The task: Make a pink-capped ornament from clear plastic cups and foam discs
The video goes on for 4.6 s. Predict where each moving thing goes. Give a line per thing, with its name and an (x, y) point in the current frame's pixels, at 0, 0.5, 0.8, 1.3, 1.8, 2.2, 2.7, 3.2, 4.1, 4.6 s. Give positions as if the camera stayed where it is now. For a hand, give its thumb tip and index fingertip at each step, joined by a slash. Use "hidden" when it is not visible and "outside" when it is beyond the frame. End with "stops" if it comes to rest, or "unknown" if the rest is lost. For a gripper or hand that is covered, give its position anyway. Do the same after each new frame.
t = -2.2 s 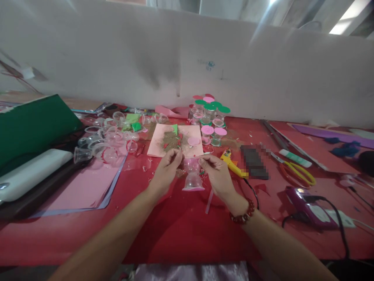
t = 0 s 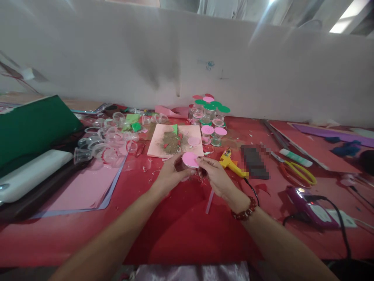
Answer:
left hand: (197, 171)/(193, 158) (196, 171)/(192, 158) (192, 172)/(193, 157) (188, 160)/(188, 164) (191, 161)/(189, 167) (192, 162)/(191, 167) (188, 158)/(189, 163) (193, 165)/(194, 159) (191, 162)/(193, 155) (180, 158)/(182, 152)
right hand: (196, 160)/(198, 169) (195, 161)/(197, 171) (196, 161)/(200, 169) (196, 162)/(202, 172) (193, 163)/(201, 173) (196, 161)/(202, 172) (196, 160)/(200, 172) (198, 157)/(199, 168) (200, 156)/(202, 168) (211, 150)/(212, 159)

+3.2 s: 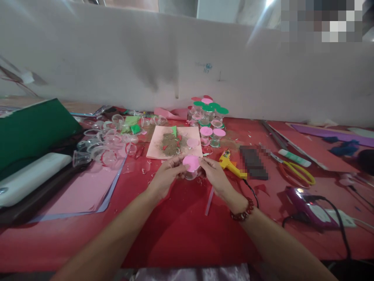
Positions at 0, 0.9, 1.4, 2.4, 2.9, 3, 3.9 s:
clear cup ornament with pink foam cap: (191, 167) (192, 168) (193, 168) (193, 168) (187, 166) (185, 168) (182, 167)
left hand: (192, 167)/(193, 161) (190, 164)/(191, 157) (179, 160)/(181, 154) (197, 176)/(192, 153) (198, 173)/(190, 153) (199, 176)/(189, 156) (197, 171)/(185, 156)
right hand: (197, 158)/(198, 169) (199, 157)/(201, 169) (210, 152)/(210, 160) (214, 181)/(218, 195) (219, 202)/(219, 218) (218, 207)/(216, 217) (370, 214)/outside

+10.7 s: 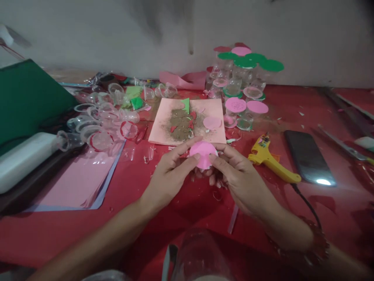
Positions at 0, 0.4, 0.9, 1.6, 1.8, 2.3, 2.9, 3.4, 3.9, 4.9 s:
clear cup ornament with pink foam cap: (203, 156) (204, 156) (204, 156) (204, 156) (204, 156) (204, 158) (203, 157) (204, 154) (204, 151) (208, 148)
left hand: (203, 157)/(203, 139) (204, 157)/(204, 139) (205, 157)/(204, 138) (202, 153)/(204, 140) (201, 152)/(204, 141) (199, 154)/(201, 140) (202, 157)/(207, 144) (197, 154)/(207, 144) (197, 160)/(201, 151) (199, 170)/(196, 140)
right hand: (209, 155)/(203, 149) (209, 155)/(203, 149) (210, 155)/(204, 151) (210, 154)/(204, 151) (209, 155)/(205, 151) (209, 159)/(207, 155) (209, 165)/(207, 157) (209, 168)/(205, 154) (211, 169)/(213, 170) (224, 149)/(231, 154)

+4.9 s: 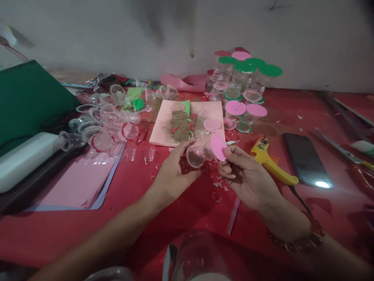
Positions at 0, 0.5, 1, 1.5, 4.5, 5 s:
clear cup ornament with pink foam cap: (208, 150) (207, 150) (204, 147) (203, 146) (193, 140) (192, 142)
left hand: (199, 171)/(197, 142) (199, 165)/(197, 145) (198, 160)/(193, 145) (199, 160)/(193, 145) (203, 154)/(190, 140) (200, 154)/(187, 138)
right hand: (224, 151)/(231, 156) (223, 151)/(227, 156) (223, 153)/(223, 141) (223, 159)/(225, 147) unknown

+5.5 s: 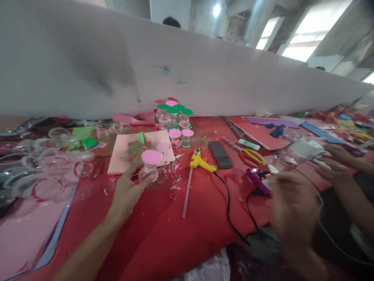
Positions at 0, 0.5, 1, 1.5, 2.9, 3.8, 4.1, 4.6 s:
clear cup ornament with pink foam cap: (150, 164) (150, 164) (152, 166) (155, 163) (144, 165) (148, 173) stops
left hand: (157, 173)/(148, 165) (154, 174)/(146, 165) (153, 178)/(147, 166) (155, 177)/(145, 156) (139, 166)/(135, 156) (151, 176)/(148, 160) (153, 175)/(150, 160) (151, 174)/(152, 164)

